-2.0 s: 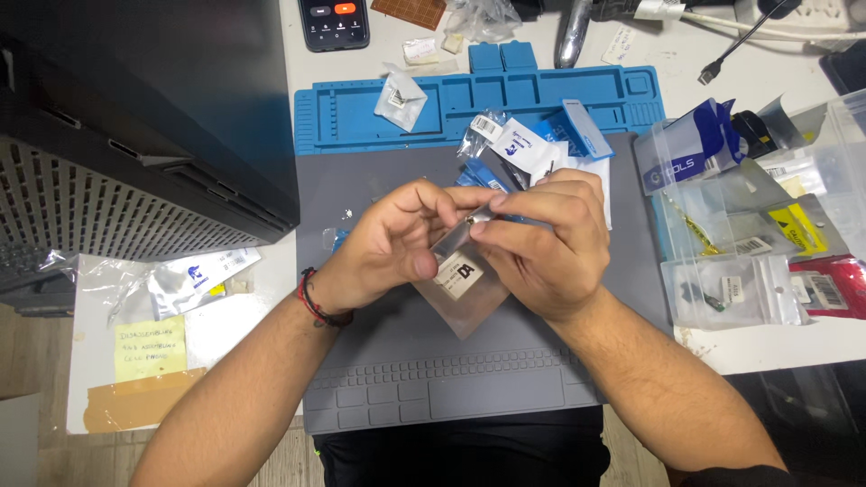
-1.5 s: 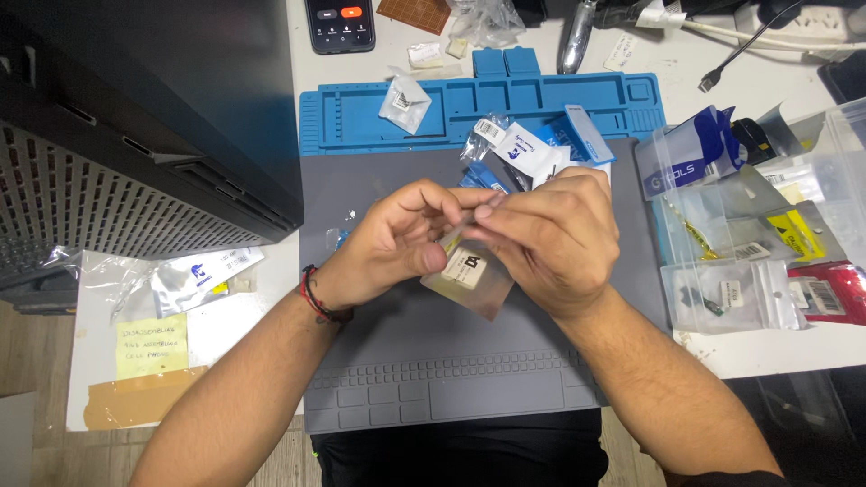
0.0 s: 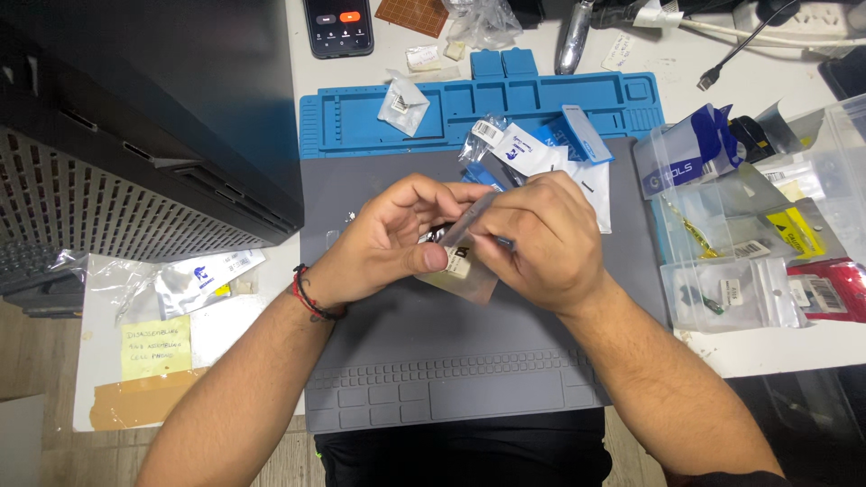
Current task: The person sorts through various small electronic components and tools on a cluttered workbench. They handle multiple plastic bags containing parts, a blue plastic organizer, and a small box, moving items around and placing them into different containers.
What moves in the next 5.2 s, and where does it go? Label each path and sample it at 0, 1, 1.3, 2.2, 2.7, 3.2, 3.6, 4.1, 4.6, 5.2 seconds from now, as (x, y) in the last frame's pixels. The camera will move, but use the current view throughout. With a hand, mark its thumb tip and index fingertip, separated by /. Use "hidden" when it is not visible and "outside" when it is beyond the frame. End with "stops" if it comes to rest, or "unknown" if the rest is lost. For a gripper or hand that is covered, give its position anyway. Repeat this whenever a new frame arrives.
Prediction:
silver anti-static bag with yellow caution label and white DA sticker: (460, 254) (461, 230) (462, 205) (479, 192) (482, 179) (484, 175) (487, 178) (486, 180) (479, 182) (483, 194)
left hand: (442, 253)/(453, 217) (455, 230)/(461, 175) (449, 215)/(466, 206) (375, 175)/(390, 137) (448, 207)/(451, 193) (434, 187)/(445, 185) (429, 188)/(446, 186) (429, 187)/(448, 188) (446, 200)/(446, 199) (453, 211)/(463, 208)
right hand: (476, 217)/(484, 225) (487, 187)/(489, 195) (500, 171)/(503, 170) (494, 182)/(512, 169) (515, 161)/(539, 154) (502, 182)/(543, 133) (504, 187)/(554, 128) (498, 188)/(557, 118) (473, 193)/(520, 123) (467, 202)/(550, 100)

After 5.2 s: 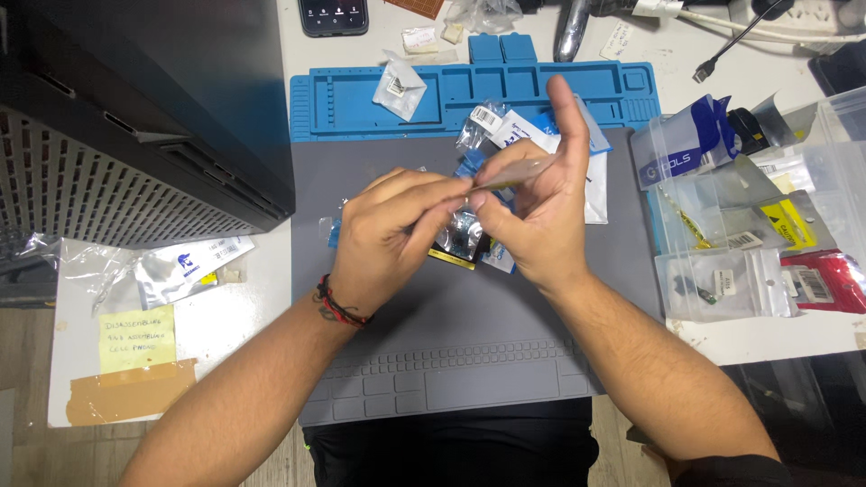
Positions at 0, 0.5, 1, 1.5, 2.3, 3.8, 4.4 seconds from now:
silver anti-static bag with yellow caution label and white DA sticker: (487, 183) (486, 192) (462, 171) (447, 163) (455, 174) (465, 217) (434, 190)
left hand: (457, 200)/(467, 197) (461, 207)/(473, 198) (428, 174)/(440, 176) (416, 162)/(426, 173) (424, 172)/(426, 187) (459, 205)/(445, 227) (410, 177)/(414, 181)
right hand: (470, 190)/(557, 87) (471, 193)/(577, 89) (480, 182)/(483, 137) (479, 179)/(483, 193) (471, 184)/(475, 177) (456, 201)/(484, 180) (452, 198)/(460, 185)

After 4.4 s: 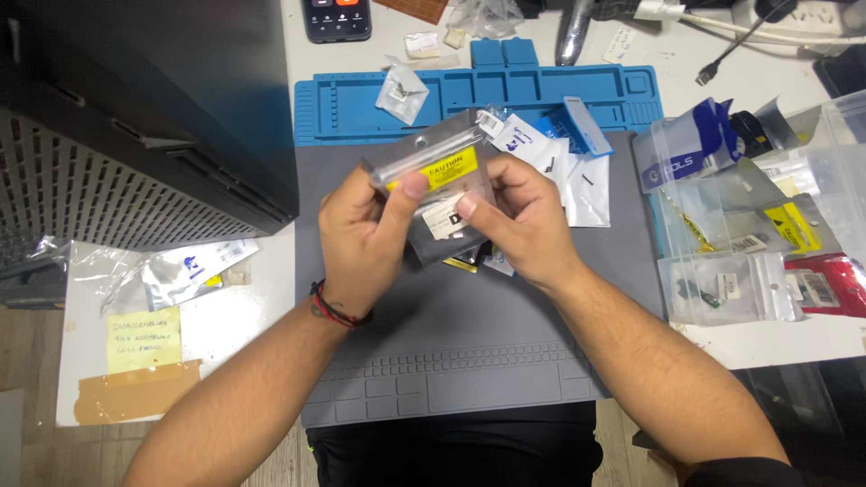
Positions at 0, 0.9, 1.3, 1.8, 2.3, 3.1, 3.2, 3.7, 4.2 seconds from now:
silver anti-static bag with yellow caution label and white DA sticker: (436, 193) (449, 206) (443, 192) (449, 169) (460, 170) (455, 182) (460, 183) (494, 205) (536, 291)
left hand: (412, 181)/(416, 185) (435, 193)/(428, 199) (426, 171)/(423, 192) (430, 158)/(440, 175) (423, 172)/(437, 170) (441, 186)/(429, 137) (442, 186)/(433, 152) (446, 207)/(461, 194) (497, 279)/(518, 267)
right hand: (454, 201)/(462, 188) (463, 207)/(457, 191) (466, 185)/(472, 185) (489, 165)/(485, 162) (491, 159)/(484, 155) (472, 191)/(482, 146) (479, 185)/(488, 147) (519, 202)/(501, 182) (572, 296)/(553, 288)

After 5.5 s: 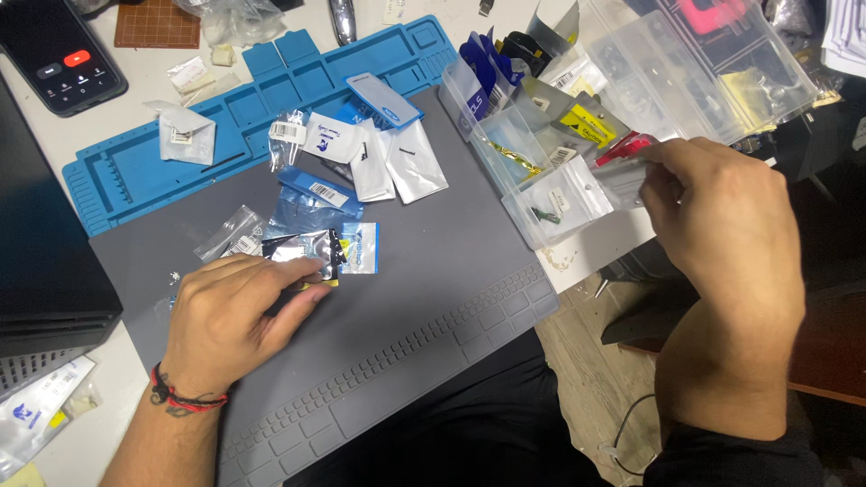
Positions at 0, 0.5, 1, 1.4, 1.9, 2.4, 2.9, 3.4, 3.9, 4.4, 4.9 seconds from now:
black foil bag with gold edge: (303, 257) (304, 256) (293, 263) (278, 267) (285, 271) (238, 274) (245, 261) (252, 255) (240, 261) (248, 279) (256, 270)
white parts pouch: (372, 165) (372, 165) (372, 165) (372, 165) (372, 165) (372, 165) (372, 165) (324, 169) (313, 233) (297, 247) (296, 243)
small light-blue bag with yellow sticker: (357, 248) (357, 248) (357, 248) (357, 248) (347, 246) (336, 245) (353, 245) stops
left hand: (327, 287)/(314, 271) (324, 284)/(314, 266) (268, 252)/(254, 244) (215, 241)/(223, 219) (275, 266)/(262, 259) (247, 260)/(245, 246) (233, 259)/(238, 236) (297, 248)/(254, 199) (289, 241)/(278, 235) (286, 247)/(279, 251) (288, 245)/(281, 251)
right hand: (660, 181)/(651, 166) (615, 186)/(614, 164) (628, 185)/(628, 177) (657, 162)/(643, 145) (305, 283)/(302, 237) (308, 254)/(307, 236) (372, 187)/(389, 174) (354, 211)/(356, 210) (337, 230)/(331, 222) (587, 126)/(627, 81) (555, 189)/(560, 149)

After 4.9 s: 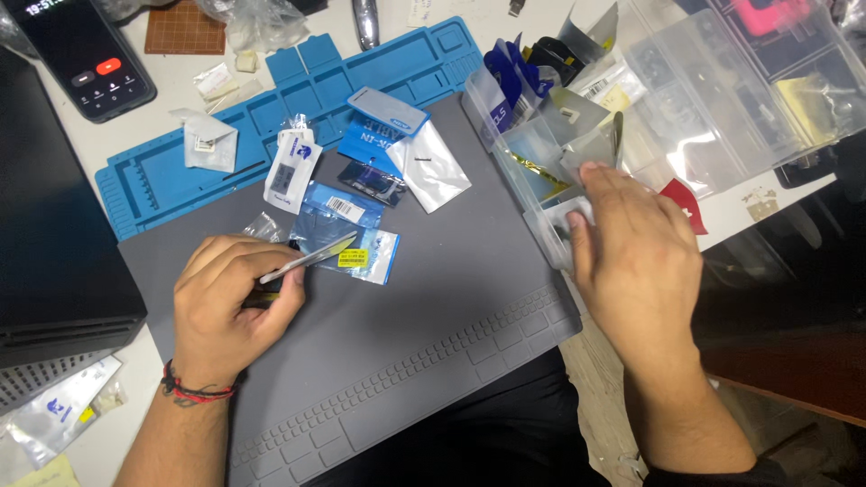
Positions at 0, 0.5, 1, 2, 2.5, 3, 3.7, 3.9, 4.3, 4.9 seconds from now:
black foil bag with gold edge: (264, 291) (261, 293) (264, 291) (266, 290) (265, 295) (265, 296) (252, 287) (246, 282) (241, 285) (211, 268)
white parts pouch: (309, 257) (308, 258) (308, 257) (309, 259) (308, 260) (308, 260) (311, 245) (317, 242) (320, 243) (317, 299)
left hand: (299, 261)/(291, 268) (298, 262)/(292, 266) (299, 263)/(291, 270) (299, 264)/(290, 272) (300, 265)/(289, 271) (302, 266)/(293, 269) (292, 255)/(282, 251) (297, 256)/(276, 247) (286, 249)/(281, 237) (317, 299)/(317, 299)
right hand: (578, 211)/(586, 168) (627, 191)/(628, 157) (640, 118)/(668, 137) (655, 96)/(662, 94) (595, 73)/(598, 76) (570, 110)/(589, 98) (448, 214)/(448, 144) (342, 255)/(327, 202) (342, 249)/(338, 225) (324, 298)/(335, 293)

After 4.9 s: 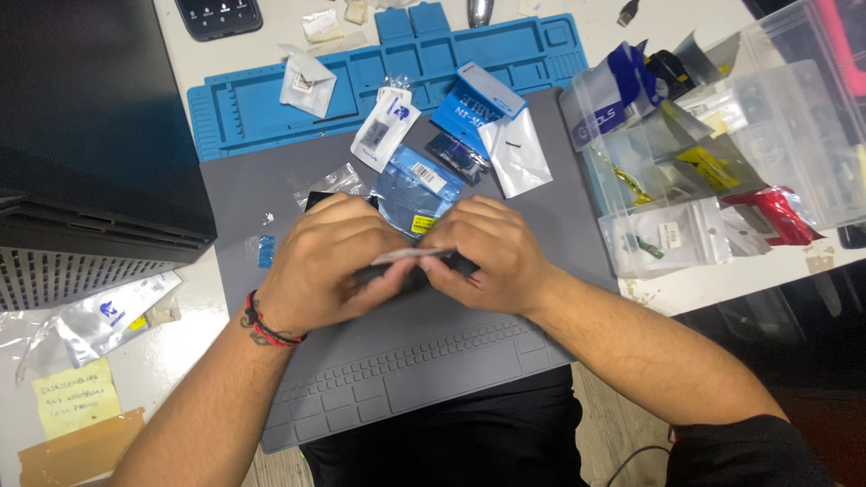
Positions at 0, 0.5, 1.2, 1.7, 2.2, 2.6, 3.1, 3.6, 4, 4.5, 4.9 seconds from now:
black foil bag with gold edge: (322, 203) (362, 232) (376, 223) (374, 227) (374, 226) (374, 224) (377, 223) (377, 223) (375, 222) (353, 220) (350, 217)
white parts pouch: (413, 256) (822, 216) (748, 275) (723, 268) (661, 275) (670, 280) (795, 184) (729, 174) stops
left hand: (413, 256)/(412, 255) (399, 243)/(388, 223) (406, 250)/(397, 235) (410, 247)/(401, 237) (409, 244)/(400, 236) (406, 243)/(398, 235) (405, 240)/(397, 231) (406, 243)/(399, 236) (409, 240)/(400, 234) (360, 194)/(359, 182) (348, 206)/(359, 166)
right hand: (417, 257)/(425, 254) (771, 244)/(774, 242) (739, 277)/(753, 282) (716, 271)/(727, 264) (678, 284)/(693, 274) (656, 298)/(670, 290) (800, 209)/(833, 177) (708, 188)/(724, 158) (752, 162)/(796, 116) (480, 198)/(487, 147) (484, 172)/(465, 153)

